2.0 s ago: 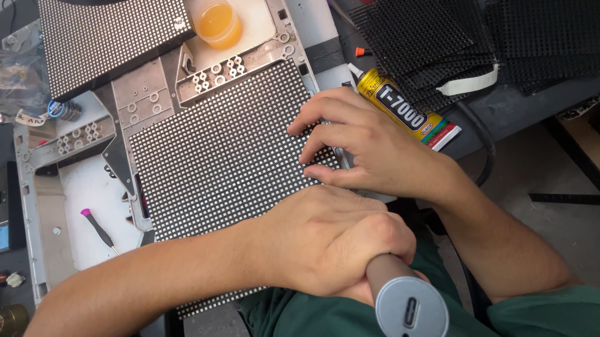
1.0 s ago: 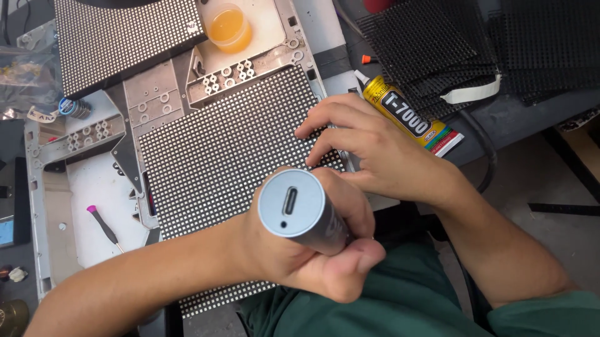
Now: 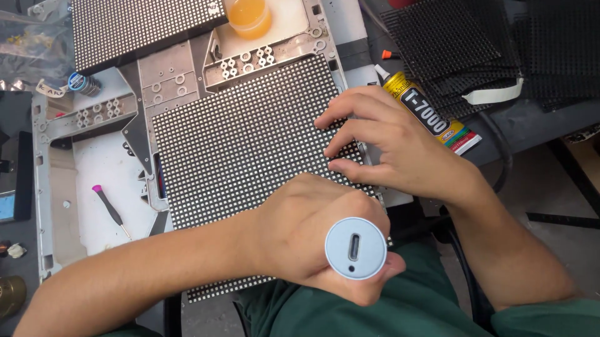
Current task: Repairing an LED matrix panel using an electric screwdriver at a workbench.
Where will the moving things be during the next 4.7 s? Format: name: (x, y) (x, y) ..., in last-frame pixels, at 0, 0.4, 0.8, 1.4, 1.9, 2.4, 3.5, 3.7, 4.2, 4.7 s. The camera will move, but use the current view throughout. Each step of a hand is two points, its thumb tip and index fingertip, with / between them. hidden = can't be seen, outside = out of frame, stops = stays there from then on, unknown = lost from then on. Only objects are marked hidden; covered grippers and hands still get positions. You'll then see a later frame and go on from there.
silver electric screwdriver: (356, 249) (357, 278) (364, 305) (366, 301) (375, 305) (261, 268) (303, 284) (306, 297) (310, 307) (314, 310)
left hand: (399, 263)/(375, 236) (400, 277)/(376, 249) (407, 291)/(383, 274) (406, 287)/(383, 268) (411, 296)/(388, 269) (329, 269)/(313, 252) (335, 286)/(321, 257) (334, 294)/(322, 271) (339, 305)/(324, 276) (326, 320)/(326, 279)

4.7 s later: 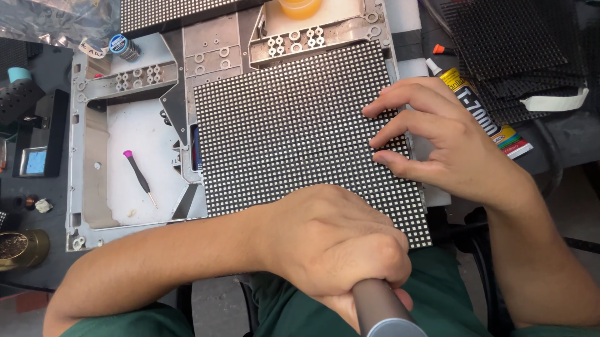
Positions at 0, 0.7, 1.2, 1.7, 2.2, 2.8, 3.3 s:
silver electric screwdriver: (379, 305) (311, 229) (329, 261) (325, 280) (325, 303) (332, 308) (331, 307)
left hand: (397, 318)/(389, 276) (353, 261)/(340, 243) (348, 282)/(345, 252) (318, 313)/(344, 261) (353, 315)/(343, 279) (356, 318)/(345, 284) (347, 327)/(345, 282)

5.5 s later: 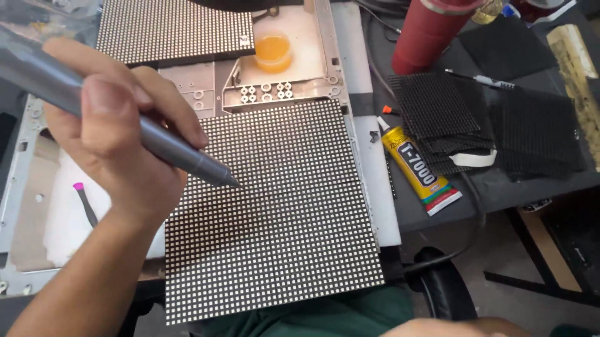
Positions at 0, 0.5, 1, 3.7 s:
silver electric screwdriver: (117, 117) (18, 120) outside (28, 197)
red lidded tumbler: (428, 30) (428, 30) (428, 30) (452, 16)
left hand: (113, 79)/(134, 96) outside/(13, 114) outside (59, 194)/(57, 195)

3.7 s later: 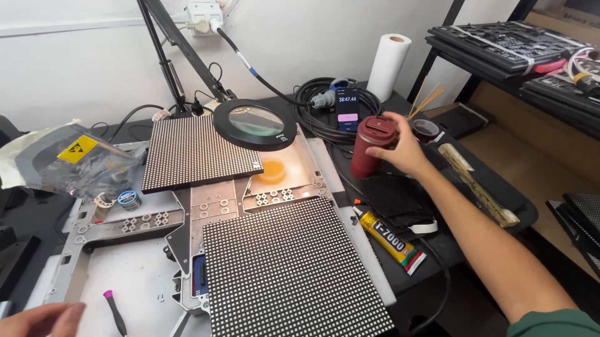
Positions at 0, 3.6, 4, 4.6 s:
red lidded tumbler: (372, 147) hidden hidden (211, 258)
left hand: (80, 303)/(73, 306) (131, 297)/(112, 310) (134, 295)/(112, 308) (138, 292)/(116, 304)

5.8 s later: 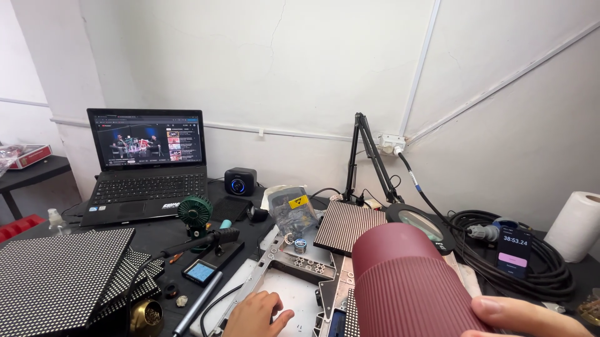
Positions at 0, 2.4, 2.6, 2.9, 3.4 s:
red lidded tumbler: (409, 286) hidden (384, 326) outside (378, 317)

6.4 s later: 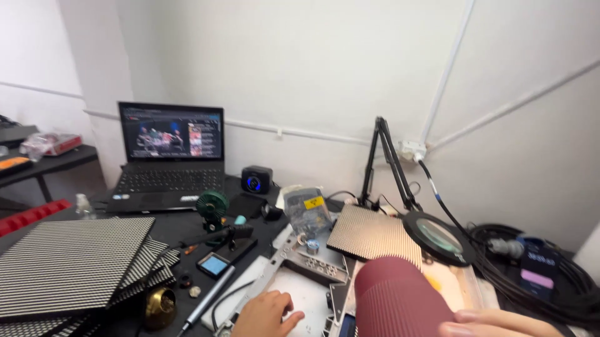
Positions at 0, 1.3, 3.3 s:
red lidded tumbler: (401, 303) (578, 327) outside
left hand: (301, 315)/(287, 313) (297, 324)/(283, 327) (283, 293)/(279, 286)
right hand: outside/(443, 333) (569, 314)/outside outside

